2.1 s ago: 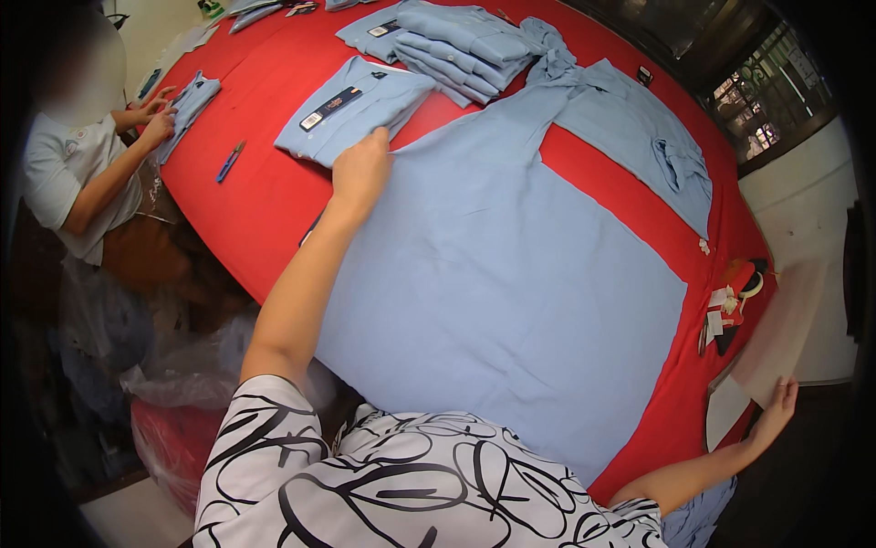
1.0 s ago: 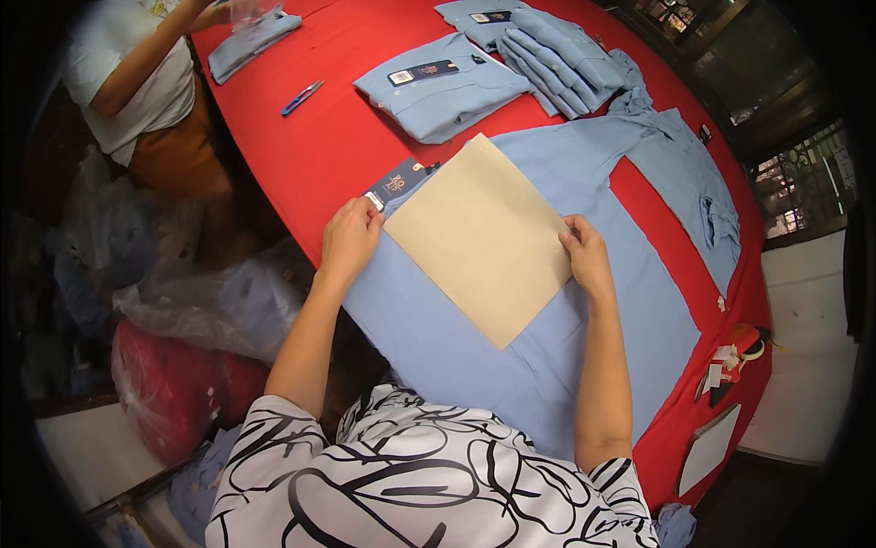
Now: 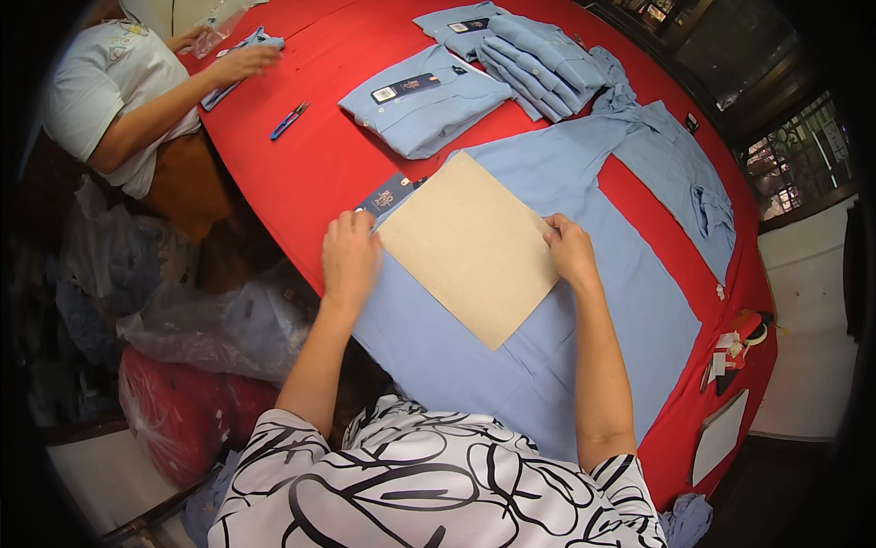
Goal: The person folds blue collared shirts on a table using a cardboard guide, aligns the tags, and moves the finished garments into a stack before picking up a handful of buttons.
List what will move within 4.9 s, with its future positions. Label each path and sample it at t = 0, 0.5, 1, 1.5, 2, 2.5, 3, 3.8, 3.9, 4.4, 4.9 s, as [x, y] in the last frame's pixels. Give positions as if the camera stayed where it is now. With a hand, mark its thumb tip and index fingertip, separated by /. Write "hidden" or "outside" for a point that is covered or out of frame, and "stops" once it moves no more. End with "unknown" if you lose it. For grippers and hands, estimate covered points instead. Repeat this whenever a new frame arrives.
light blue shirt with tags: [531, 295] [531, 295] [531, 295] [540, 303] [521, 309] [526, 311] [530, 348] [519, 344] stops
tan cardboard sheet: [472, 248] [468, 247] [470, 246] [478, 246] [456, 275] [430, 198] [470, 261] [461, 261] [460, 262] [451, 272] [457, 271]
left hand: [380, 238]/[375, 228] [466, 268]/[452, 226] [461, 267]/[451, 224] [467, 274]/[456, 220] [461, 276]/[458, 224] [436, 256]/[459, 218] [441, 248]/[462, 244] [429, 262]/[457, 242] [431, 265]/[455, 246] [441, 280]/[447, 255] [444, 279]/[448, 244]
right hand: [548, 231]/[546, 224] [551, 233]/[547, 225] [551, 233]/[547, 225] [566, 200]/[581, 191] [558, 157]/[552, 141] [458, 327]/[441, 296] [683, 381]/[688, 373] [588, 374]/[617, 355] [488, 387]/[513, 355] [603, 401]/[604, 386] [591, 316]/[606, 311]

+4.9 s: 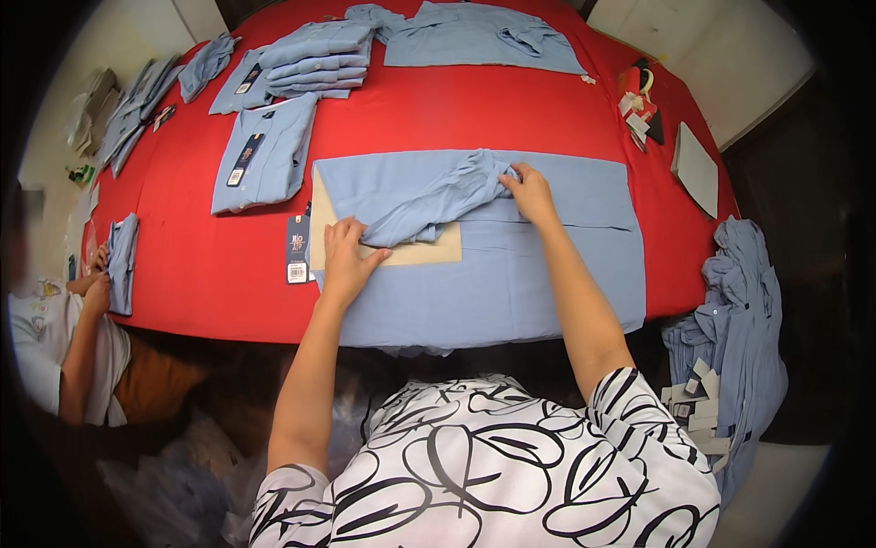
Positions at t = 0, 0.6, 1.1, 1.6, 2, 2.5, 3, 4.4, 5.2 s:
light blue shirt with tags: [476, 244] [480, 243] [475, 247] [457, 233] [473, 217] [500, 214] [494, 210] [464, 207] [477, 211]
tan cardboard sheet: [386, 240] [387, 242] [379, 249] [317, 192] [326, 189] stops
left hand: [385, 255]/[364, 231] [386, 253]/[360, 225] [380, 258]/[364, 242] [334, 192]/[352, 208] [356, 226]/[338, 223] [337, 204]/[326, 196] [336, 214]/[325, 211] [349, 210]/[337, 199] [417, 169]/[409, 167]
right hand: [502, 178]/[511, 166] [537, 178]/[547, 166] [432, 377]/[443, 363] [428, 166]/[382, 188] [568, 297]/[576, 277] [649, 205]/[651, 204] [625, 189]/[626, 189] [515, 246]/[499, 240] [537, 236]/[520, 225]

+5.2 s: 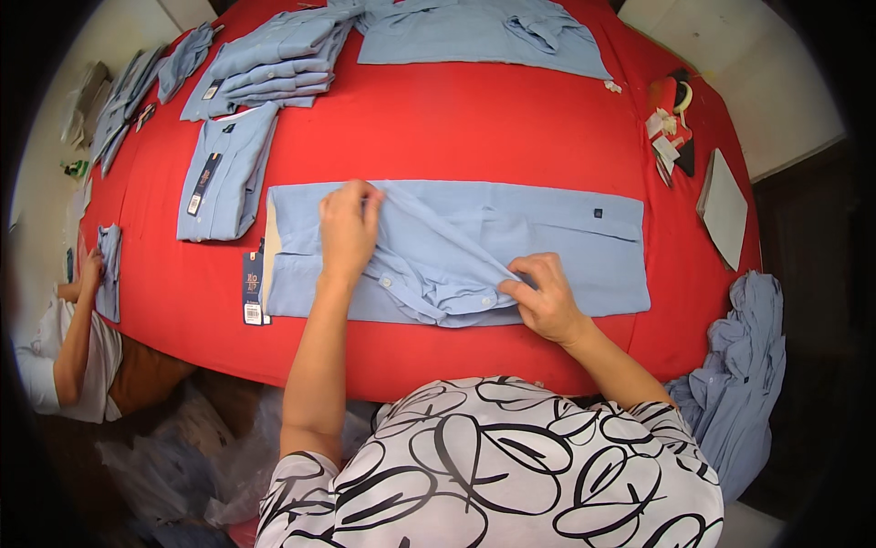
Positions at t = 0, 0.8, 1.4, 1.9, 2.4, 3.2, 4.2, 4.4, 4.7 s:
light blue shirt with tags: [452, 253] [462, 256] [426, 250] [423, 250] [403, 251] [336, 250] [438, 252] stops
tan cardboard sheet: [271, 240] [271, 240] [271, 240] [271, 240] [271, 240] hidden [337, 250] [342, 260] [337, 250]
left hand: [381, 202]/[373, 198] [507, 280]/[502, 235] [477, 268]/[482, 221] [487, 279]/[515, 266] [528, 265]/[510, 235] [272, 242]/[253, 233] [369, 284]/[371, 255] [436, 277]/[427, 238] [432, 286]/[409, 237]
right hand: [517, 295]/[495, 283] [622, 264]/[644, 259] [509, 272]/[518, 241] [562, 252]/[574, 249] [550, 255]/[527, 251] [460, 264]/[446, 248] [449, 239]/[439, 224] [453, 255]/[444, 247] [446, 257]/[450, 255]

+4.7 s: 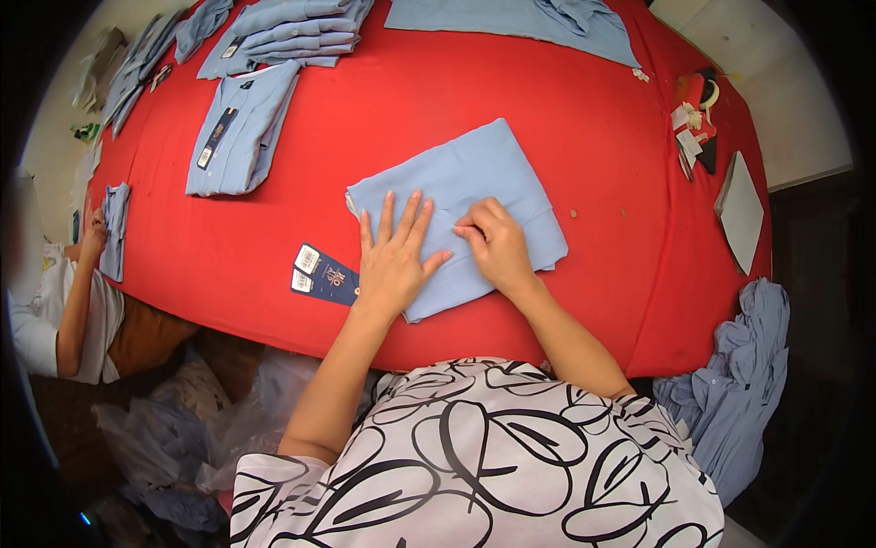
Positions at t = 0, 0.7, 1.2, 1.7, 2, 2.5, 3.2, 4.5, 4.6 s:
light blue shirt with tags: [456, 216] [456, 223] [460, 227] [456, 225] [453, 222] [441, 217] [436, 239] [219, 125] [229, 118]
tan cardboard sheet: [352, 205] hidden hidden hidden [382, 283] [366, 287] [447, 155] [225, 54] [234, 53]
left hand: [446, 254]/[426, 201] [525, 179]/[542, 166] [514, 181]/[521, 174] [445, 239]/[454, 204] [371, 208]/[352, 181] [345, 221]/[335, 208] [384, 139]/[384, 129] [193, 67]/[204, 51] [200, 70]/[211, 53]
right hand: [463, 225]/[467, 223] [556, 207]/[548, 197] [550, 212]/[554, 216] [567, 381]/[565, 367] [494, 354]/[492, 337] [427, 329]/[426, 322] [528, 159]/[525, 156] [278, 66]/[278, 47] [280, 70]/[281, 49]

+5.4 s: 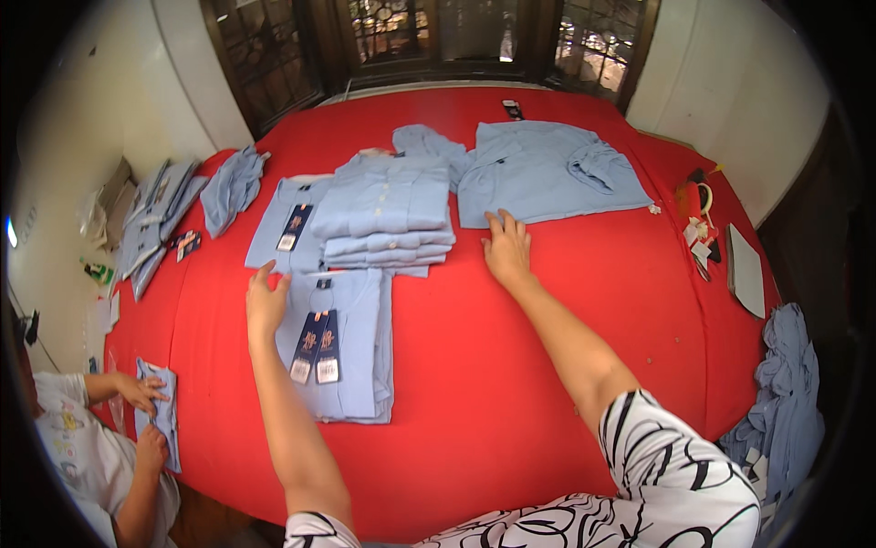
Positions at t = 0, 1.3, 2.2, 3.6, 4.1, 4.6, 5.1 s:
light blue shirt with tags: [547, 175] [545, 438] [518, 545] [576, 356] [537, 326] [535, 344] [534, 352]
left hand: [283, 275]/[272, 265] [486, 436]/[469, 433] unknown
right hand: [485, 235]/[485, 226] [520, 505]/[521, 495] [676, 443]/[661, 446] [770, 250]/[766, 237] [657, 335]/[664, 313] [684, 415]/[691, 407] [689, 423]/[698, 410]

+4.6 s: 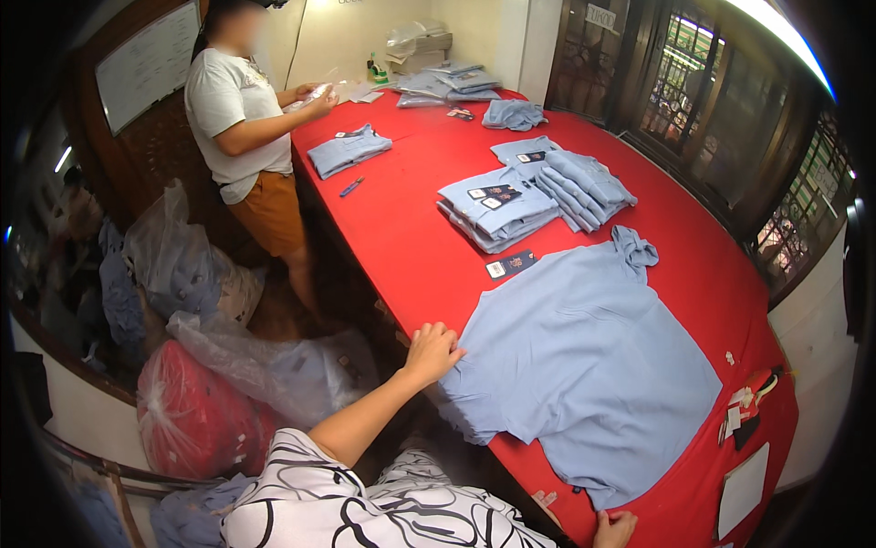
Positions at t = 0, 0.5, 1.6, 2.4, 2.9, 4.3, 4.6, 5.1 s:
light blue shirt with tags: [582, 363] [574, 370] [556, 393] [550, 400] [550, 400] [582, 388] [584, 367] [564, 374]
tan cardboard sheet: hidden hidden [757, 458] [747, 468] [708, 304] [542, 291] [537, 290] [531, 295]
left hand: [463, 343]/[448, 335] [444, 355]/[445, 326] [558, 287]/[566, 271] [548, 273]/[556, 254] [497, 290]/[504, 275] [540, 332]/[536, 292] [544, 329]/[537, 287] [523, 311]/[525, 275]
right hand: [607, 510]/[616, 515] [600, 529]/[614, 530] [679, 414]/[693, 409] [718, 482]/[734, 490] [743, 399]/[751, 379] [616, 304]/[623, 298] [633, 274]/[647, 272] [572, 265]/[581, 255]

